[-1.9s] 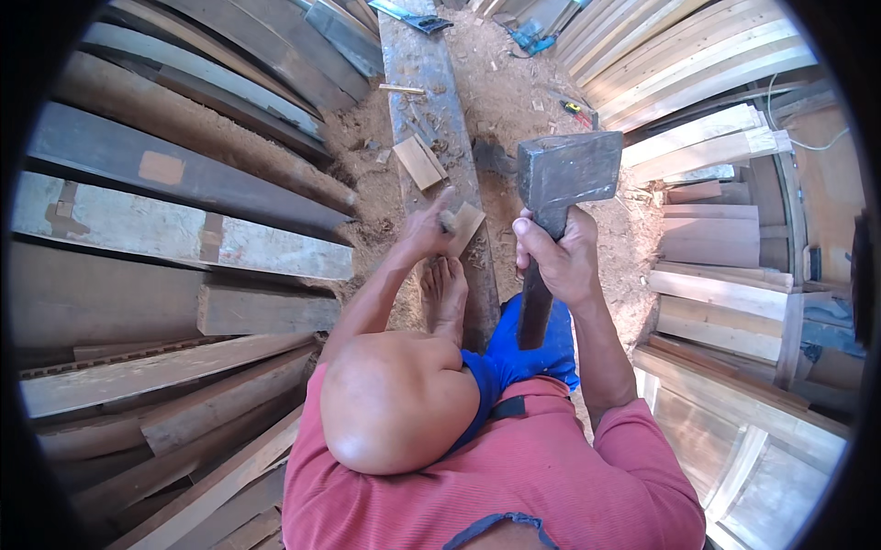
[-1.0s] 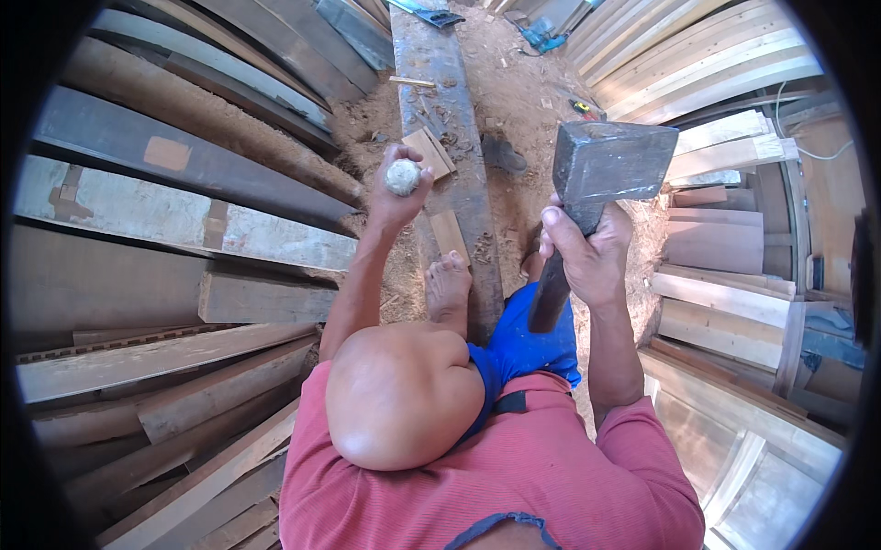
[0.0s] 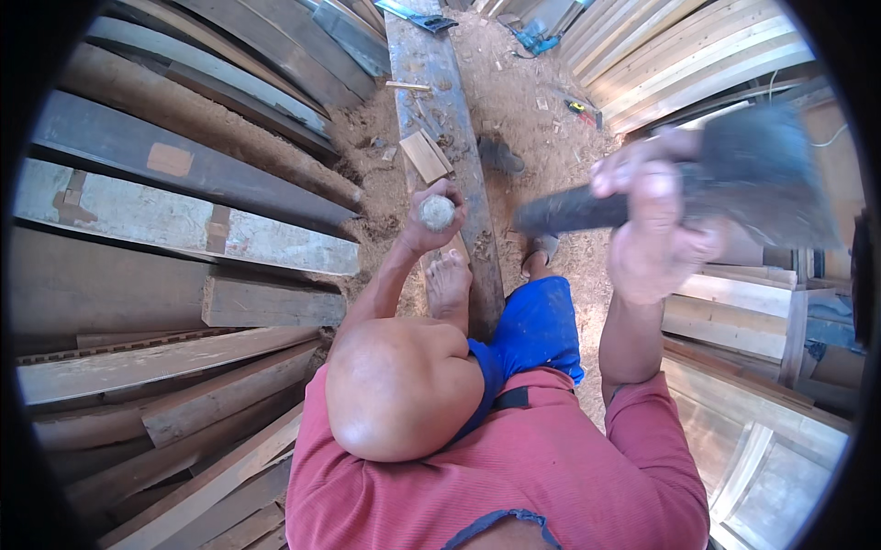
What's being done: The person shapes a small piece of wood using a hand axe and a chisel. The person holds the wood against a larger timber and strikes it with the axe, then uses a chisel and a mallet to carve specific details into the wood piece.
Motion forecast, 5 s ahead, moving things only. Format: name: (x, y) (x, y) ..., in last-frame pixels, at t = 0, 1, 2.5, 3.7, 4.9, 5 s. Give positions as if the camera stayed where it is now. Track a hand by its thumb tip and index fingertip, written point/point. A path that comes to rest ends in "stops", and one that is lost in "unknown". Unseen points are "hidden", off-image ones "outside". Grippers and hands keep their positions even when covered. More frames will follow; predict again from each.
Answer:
hand axe: (695, 190) (494, 195) (463, 177) (460, 203) (471, 196) (471, 196)
chisel with wooden handle: (438, 214) (440, 222) (390, 190) (423, 232) stops
small wood piece: (454, 232) (454, 232) (454, 232) hidden (439, 249) (439, 249)
left hand: (462, 210)/(457, 202) (463, 210)/(461, 186) (415, 178)/(405, 166) (454, 210)/(449, 199) (434, 235)/(420, 224) (433, 235)/(419, 223)
right hand: (630, 152)/(646, 122) (495, 219)/(500, 199) (452, 208)/(455, 193) (464, 216)/(475, 199) (470, 217)/(485, 206) (470, 216)/(485, 203)

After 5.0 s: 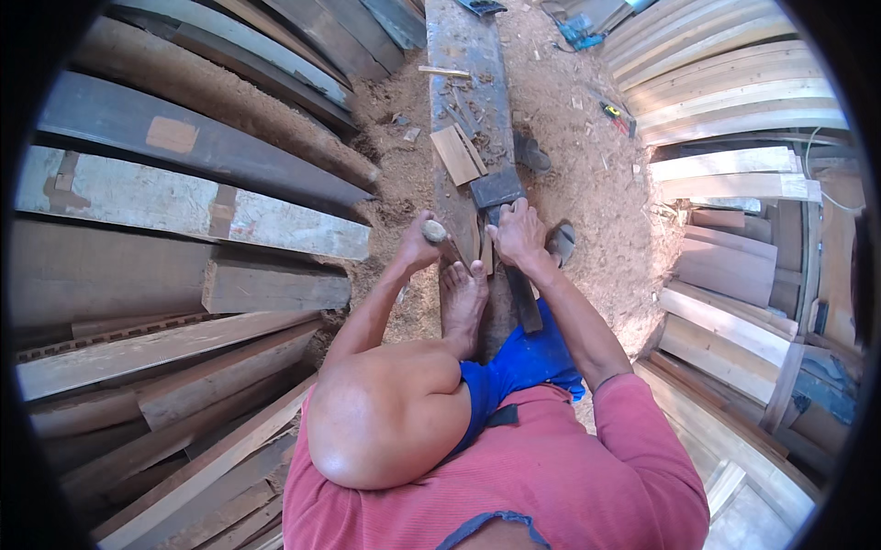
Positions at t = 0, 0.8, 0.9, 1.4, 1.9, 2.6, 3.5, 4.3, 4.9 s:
chisel with wooden handle: (434, 235) (390, 223) (379, 224) (342, 229) (367, 234) (387, 236) (408, 239) (423, 270) (415, 260)
small wood piece: (456, 256) (443, 232) (433, 226) (401, 211) (418, 210) (459, 201) (423, 214) (441, 258) (422, 235)
thin wood strip: hidden (506, 188) (533, 175) (494, 184) hidden hidden hidden hidden hidden
left hand: (450, 238)/(437, 223) (416, 215)/(412, 218) (407, 212)/(403, 220) (370, 212)/(363, 202) (398, 223)/(390, 214) (423, 235)/(415, 221) (434, 244)/(427, 231) (453, 290)/(443, 281) (444, 271)/(441, 261)
right hand: (492, 225)/(510, 212) (491, 209)/(486, 214) (513, 192)/(505, 204) (496, 210)/(495, 210) (454, 205)/(443, 190) (462, 207)/(453, 196) (441, 251)/(449, 256) (453, 300)/(459, 298) (439, 290)/(449, 279)

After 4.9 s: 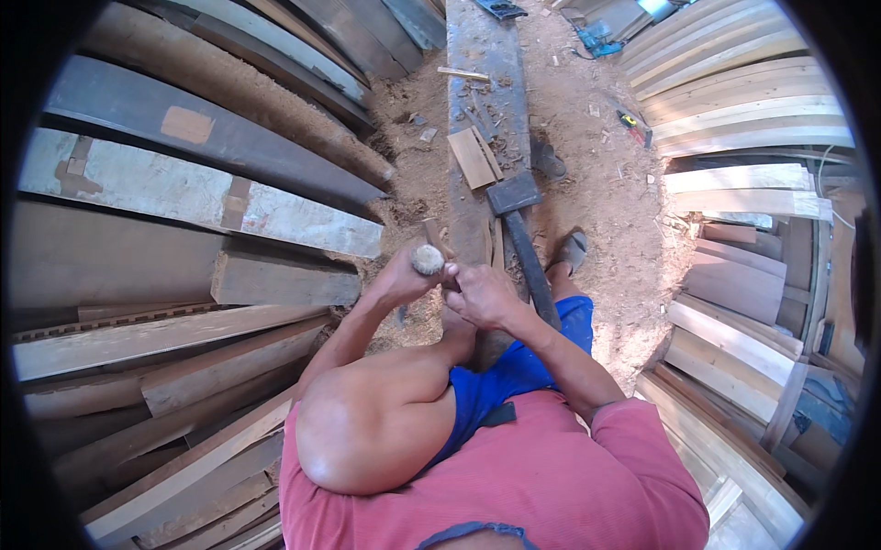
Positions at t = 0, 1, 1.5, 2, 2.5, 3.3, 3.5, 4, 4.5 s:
hand axe: (518, 227) (518, 227) (518, 227) (518, 227) (518, 227) (518, 227) (518, 227) (511, 230) (529, 249)
chisel with wooden handle: (427, 263) (427, 261) (435, 274) (433, 313) (397, 302) (398, 257) (402, 255) (396, 228) (436, 215)
small wood piece: (435, 239) (452, 233) (463, 248) (460, 290) (436, 273) (450, 259) (454, 256) (463, 248) (463, 248)
left hand: (456, 275)/(452, 265) (454, 271)/(449, 266) (464, 289)/(461, 284) (457, 323)/(457, 320) (425, 314)/(427, 314) (430, 258)/(429, 243) (434, 253)/(431, 239) (430, 217)/(428, 209) (464, 204)/(463, 199)
right hand: (449, 294)/(460, 283) (458, 276)/(465, 280) (465, 297)/(475, 293) (460, 338)/(449, 320) (554, 260)/(548, 272) (468, 237)/(474, 223) (464, 243)/(467, 232) (516, 249)/(533, 225) (537, 252)/(553, 232)

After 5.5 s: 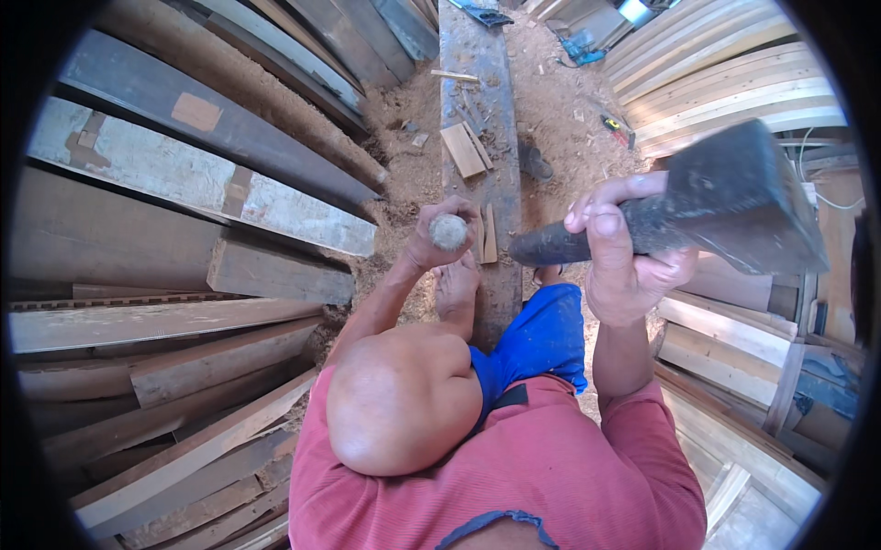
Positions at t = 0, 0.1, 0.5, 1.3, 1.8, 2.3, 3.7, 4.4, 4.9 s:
hand axe: (681, 220) (696, 226) (502, 189) (509, 164) (492, 162) stops
chisel with wooden handle: (447, 232) (442, 229) (443, 224) (442, 222) (400, 209) (428, 210) (444, 238) (444, 220) (441, 232)
small wood piece: hidden hidden hidden (459, 235) (443, 214) (462, 210) (476, 236) (466, 243) (456, 247)
left hand: (469, 224)/(469, 213) (464, 224)/(466, 211) (467, 222)/(466, 207) (452, 224)/(440, 207) (424, 202)/(413, 195) (453, 209)/(447, 187) (452, 245)/(448, 228) (463, 227)/(457, 200) (459, 237)/(455, 228)
right hand: (592, 204)/(627, 172) (601, 205)/(640, 169) (506, 219)/(505, 190) (494, 170)/(510, 173) (466, 200)/(473, 175) (479, 226)/(474, 218) (479, 261)/(496, 239) (481, 240)/(483, 241) (489, 231)/(478, 229)

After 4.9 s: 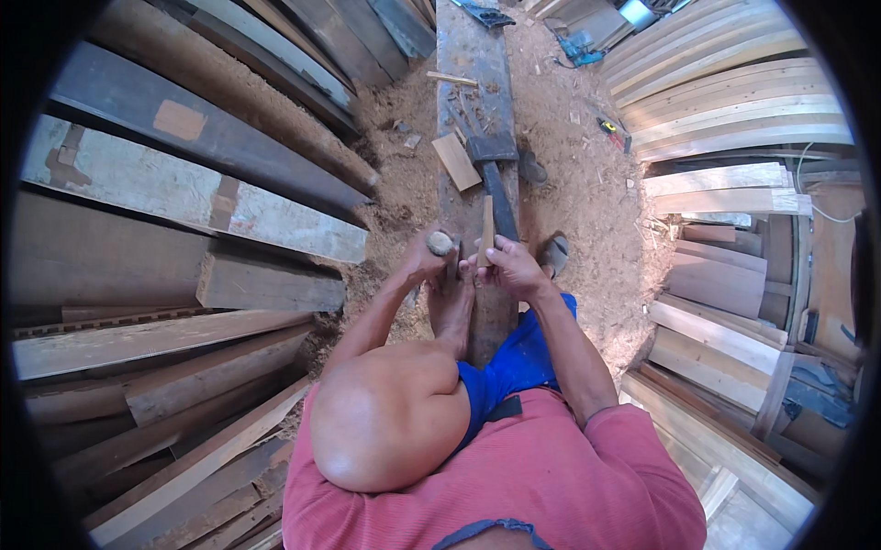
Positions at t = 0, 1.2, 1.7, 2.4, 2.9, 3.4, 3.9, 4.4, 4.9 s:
hand axe: (493, 179) (493, 179) (493, 179) (495, 183) (517, 201) (650, 235) (558, 332) (599, 251) (525, 247)
chisel with wooden handle: (438, 246) (392, 230) (422, 228) (404, 211) (448, 225) (470, 262) (459, 264) (449, 266) (432, 214)
small wood piece: (453, 263) (438, 254) (461, 239) (466, 256) stops
left hand: (456, 251)/(452, 241) (422, 223)/(413, 225) (443, 222)/(434, 214) (436, 203)/(428, 193) (481, 219)/(477, 207) (498, 255)/(498, 243) (484, 265)/(485, 249) (477, 263)/(477, 250) (459, 200)/(453, 193)
right hand: (488, 249)/(476, 245) (477, 234)/(473, 221) (468, 260)/(476, 250) (486, 235)/(497, 215) (518, 233)/(529, 225) (586, 275)/(604, 232) (538, 300)/(547, 282) (534, 289)/(549, 242) (517, 280)/(524, 263)

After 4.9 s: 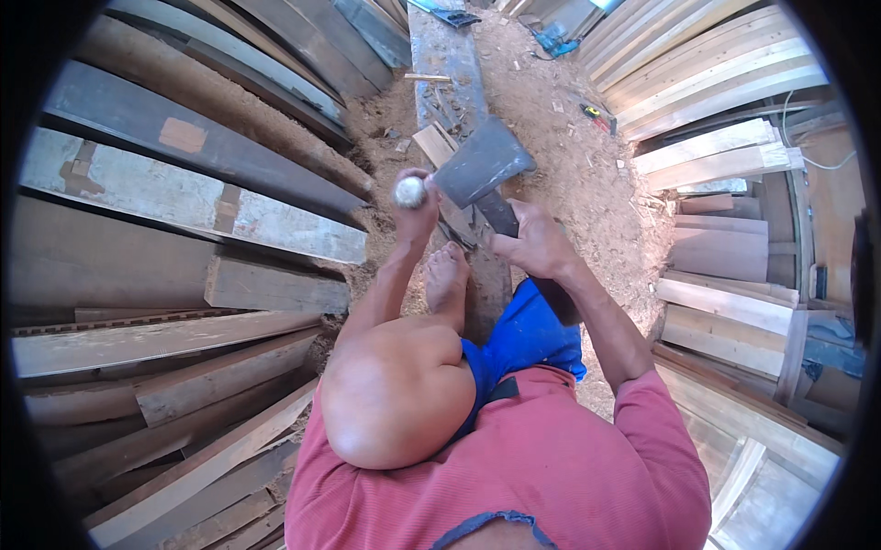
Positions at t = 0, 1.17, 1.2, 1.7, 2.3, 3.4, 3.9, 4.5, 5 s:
hand axe: (496, 206) (551, 160) (553, 159) (607, 132) (488, 176) (470, 120) stops
chisel with wooden handle: (412, 194) (423, 187) (422, 186) (421, 195) (427, 210) (400, 230) (498, 257) (464, 229) (452, 207)
small wood piece: (452, 234) (452, 234) (452, 234) (452, 234) (452, 234) (452, 234) (447, 232) (408, 222) (339, 224)
left hand: (435, 178)/(429, 173) (449, 174)/(443, 171) (449, 174)/(443, 171) (445, 183)/(442, 179) (449, 195)/(445, 188) (421, 218)/(413, 203) (438, 224)/(425, 222) (394, 218)/(399, 218) (320, 218)/(331, 214)
right hand: (493, 239)/(500, 225) (522, 193)/(528, 183) (523, 193)/(530, 183) (549, 158)/(560, 145) (496, 206)/(506, 193) (441, 166)/(451, 167) (477, 229)/(486, 226) (461, 239)/(473, 229) (452, 219)/(461, 206)

